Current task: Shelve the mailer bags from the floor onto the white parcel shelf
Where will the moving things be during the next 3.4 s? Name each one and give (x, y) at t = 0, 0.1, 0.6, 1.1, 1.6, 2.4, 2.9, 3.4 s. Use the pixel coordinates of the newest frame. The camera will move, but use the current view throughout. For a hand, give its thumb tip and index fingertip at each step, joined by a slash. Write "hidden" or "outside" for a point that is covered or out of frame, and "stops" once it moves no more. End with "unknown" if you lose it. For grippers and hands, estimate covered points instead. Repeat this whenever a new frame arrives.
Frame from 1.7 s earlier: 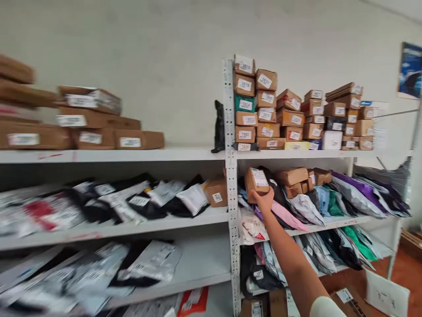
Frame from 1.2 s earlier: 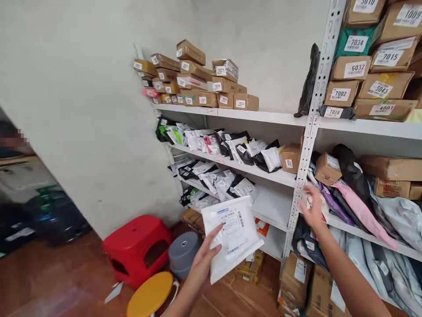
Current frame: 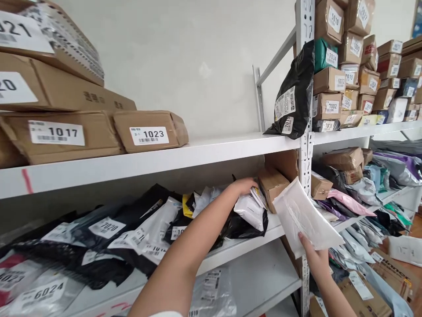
white padded mailer: (305, 218) (291, 217) (260, 192) (265, 197) (263, 201) (263, 195) hidden hidden
right hand: (299, 235)/(301, 224) (287, 236)/(287, 221) (257, 224)/(246, 204) (254, 211)/(254, 199) (243, 223)/(255, 201) (327, 308)/(331, 299) unknown

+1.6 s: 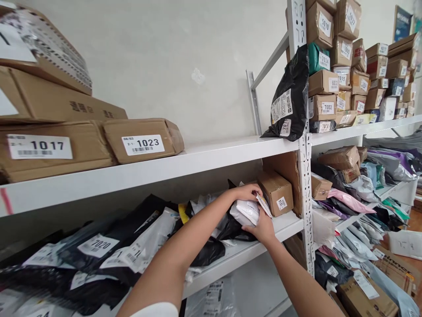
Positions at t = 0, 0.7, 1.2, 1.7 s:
left hand: (256, 201)/(260, 200) (251, 225)/(263, 211) unknown
right hand: (244, 229)/(256, 206) (335, 310)/(338, 300) unknown

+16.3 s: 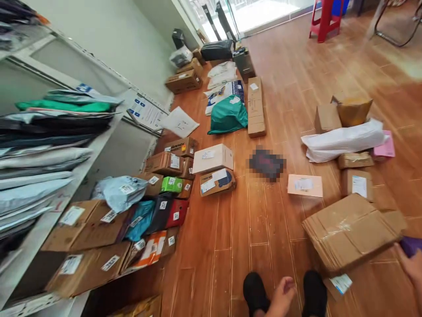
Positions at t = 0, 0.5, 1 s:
large cardboard box: (351, 232) (351, 232) (280, 227)

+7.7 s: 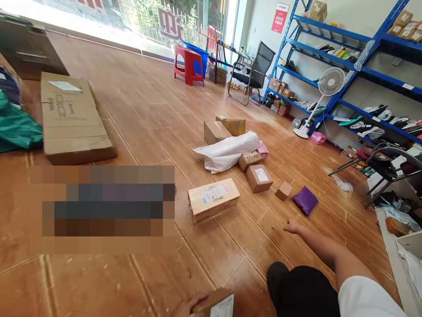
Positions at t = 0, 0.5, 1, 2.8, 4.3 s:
tiny cardboard box with white label: (284, 190) (284, 184) (279, 196) (247, 255) (243, 250)
small box with blue-and-white label: (216, 306) (225, 287) (233, 270) (212, 287) (210, 282)
purple mailer bag: (305, 200) (305, 200) (305, 200) (304, 195) (272, 223)
taped brown box with shipping label: (259, 178) (259, 178) (259, 178) (259, 178) (270, 187)
right hand: (279, 226)/(282, 225) (274, 185)/(286, 186) (287, 204)/(276, 204) (304, 207)/(304, 206) (279, 193)/(270, 195)

